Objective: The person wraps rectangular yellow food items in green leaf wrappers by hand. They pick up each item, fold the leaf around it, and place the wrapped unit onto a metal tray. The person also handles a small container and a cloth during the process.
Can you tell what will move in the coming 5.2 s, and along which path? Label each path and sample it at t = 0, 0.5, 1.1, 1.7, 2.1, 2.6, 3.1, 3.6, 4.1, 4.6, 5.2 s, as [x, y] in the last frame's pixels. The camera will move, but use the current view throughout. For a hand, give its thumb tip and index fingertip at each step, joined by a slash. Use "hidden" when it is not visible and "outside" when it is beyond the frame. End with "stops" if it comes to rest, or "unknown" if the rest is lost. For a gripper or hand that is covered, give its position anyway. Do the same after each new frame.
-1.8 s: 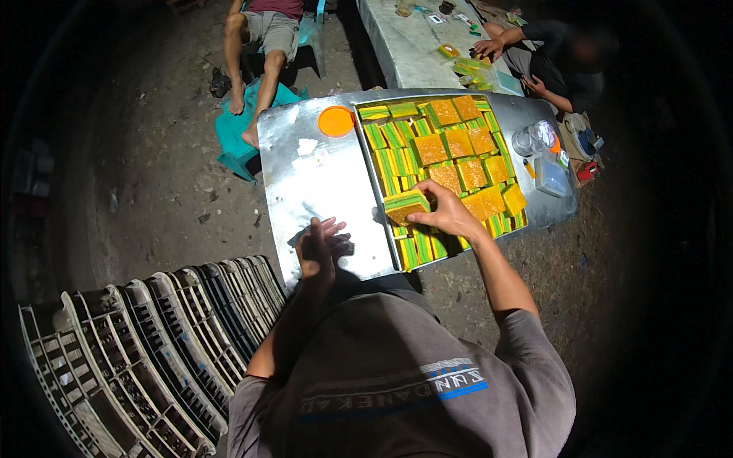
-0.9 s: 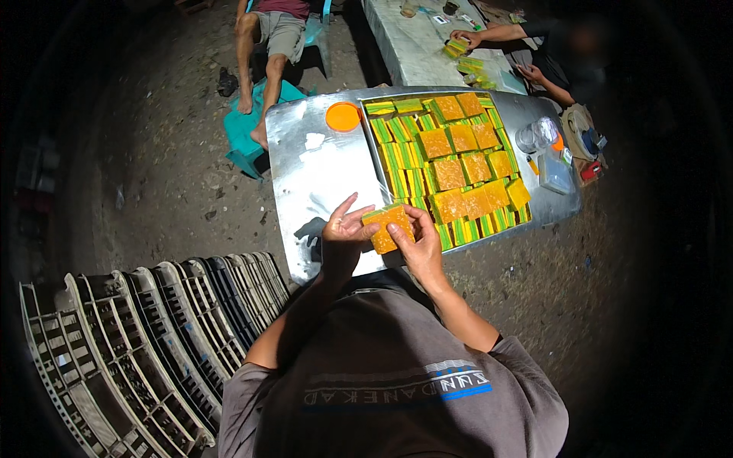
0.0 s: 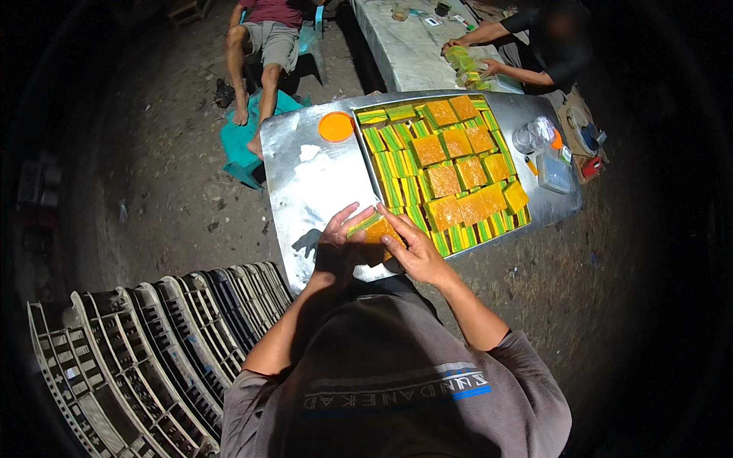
orange-topped striped layer cake slice: [373, 236] [372, 225] [362, 220] [343, 214] [338, 234] [337, 240] [323, 256] [312, 274] [303, 263] [319, 266] [328, 272]
clear plastic wrapper: [368, 230] [367, 223] [362, 222] [347, 217] [338, 234] [337, 240] [325, 253] [316, 267] [309, 258] [324, 263] [330, 272]
left hand: [367, 234]/[356, 206] [362, 228]/[352, 197] [326, 205]/[360, 182] [319, 213]/[340, 189] [315, 238]/[317, 231] [326, 234]/[326, 241] [293, 258]/[309, 247] [295, 276]/[307, 264] [286, 263]/[297, 252] [302, 257]/[313, 250] [317, 263]/[326, 254]
right hand: [385, 240]/[380, 208] [379, 244]/[389, 207] [376, 237]/[382, 212] [361, 235]/[373, 214] [360, 246]/[352, 236] [344, 229]/[352, 229] [322, 173]/[323, 172] [316, 171]/[318, 166] [322, 169]/[326, 165] [336, 258]/[333, 257] [348, 267]/[326, 269]

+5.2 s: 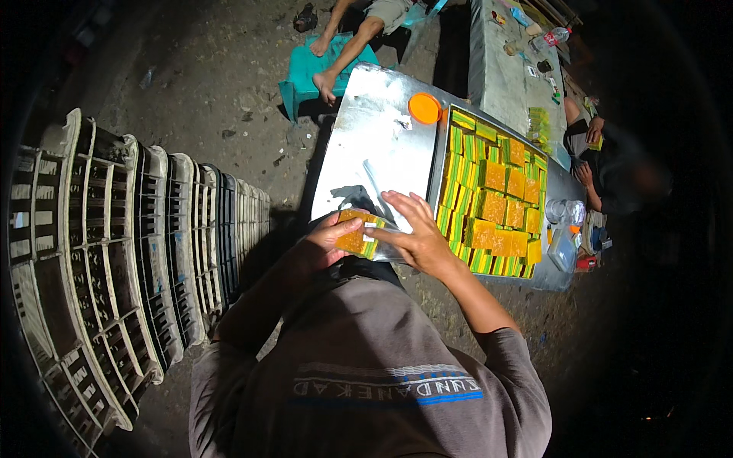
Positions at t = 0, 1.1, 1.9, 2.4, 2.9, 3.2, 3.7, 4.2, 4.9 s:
orange-topped striped layer cake slice: [357, 232] [399, 221] [541, 112] [530, 115] stops
clear plastic wrapper: [365, 234] [406, 223] [542, 113] [531, 116] stops
clear plastic wrapper: hidden hidden hidden hidden hidden [412, 214] [425, 207] [413, 192] [394, 171]
left hand: [358, 219]/[367, 214] [398, 211]/[404, 204] [407, 210]/[401, 191] [400, 210]/[400, 194] [397, 200]/[398, 193] [407, 228]/[413, 212] [413, 209]/[417, 215] [425, 203]/[422, 209] [395, 156]/[404, 163]
right hand: [393, 238]/[376, 230] [433, 233]/[431, 208] [545, 111]/[545, 113] [522, 168]/[518, 161] [448, 230]/[444, 220] [428, 209]/[430, 201] [437, 207]/[436, 196] [472, 182]/[473, 166] [503, 190]/[512, 177]

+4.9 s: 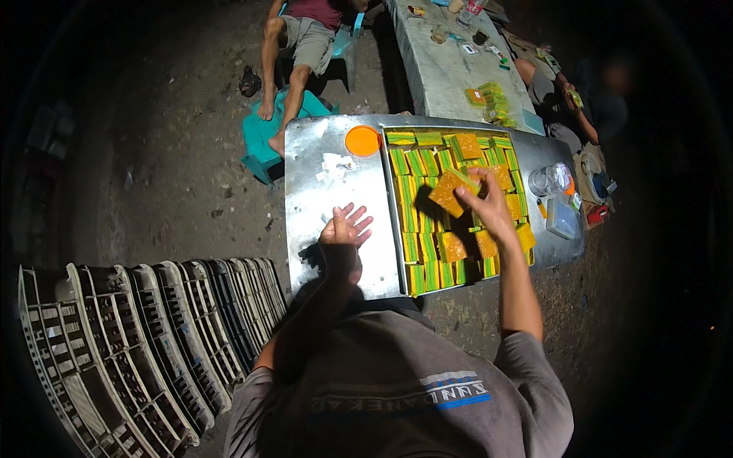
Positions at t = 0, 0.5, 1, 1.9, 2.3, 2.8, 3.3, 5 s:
orange-topped striped layer cake slice: [452, 191] [401, 236] [381, 245] [388, 248] [388, 252] [387, 253] [379, 238] [333, 263]
clear plastic wrapper: [341, 220] [372, 220] [368, 237] [381, 244] [384, 248] [383, 251] [379, 238] [333, 263]
left hand: [334, 208]/[352, 207] [355, 217]/[363, 211] [373, 245]/[356, 214] [372, 251]/[369, 229] [367, 248]/[367, 232] [376, 259]/[371, 235] [373, 251]/[385, 221] [318, 267]/[318, 262]
right hand: [454, 196]/[464, 176] [407, 242]/[420, 221] [392, 256]/[396, 230] [401, 265]/[398, 222] [403, 270]/[388, 226] [393, 255]/[400, 235] [388, 263]/[398, 235] [349, 264]/[350, 263]

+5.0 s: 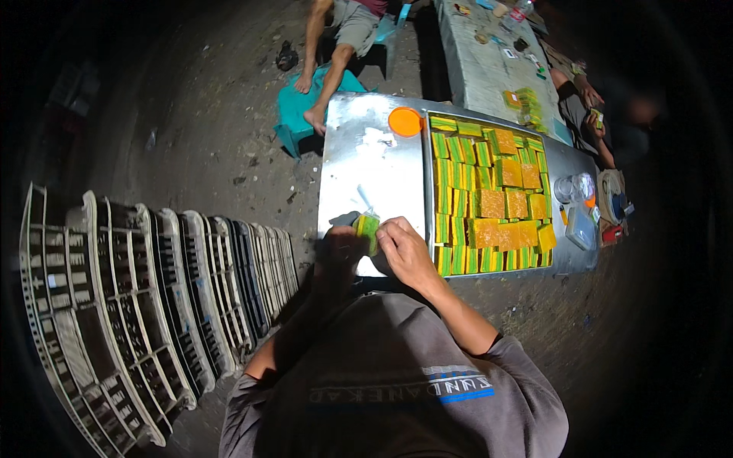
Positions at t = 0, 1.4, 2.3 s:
orange-topped striped layer cake slice: [366, 231] [339, 247] [330, 250]
clear plastic wrapper: [366, 231] [343, 241] [339, 243]
left hand: [352, 234]/[350, 230] [343, 253]/[343, 241] [315, 241]/[329, 234]
right hand: [384, 233]/[384, 234] [374, 159]/[380, 158] [387, 167]/[392, 162]

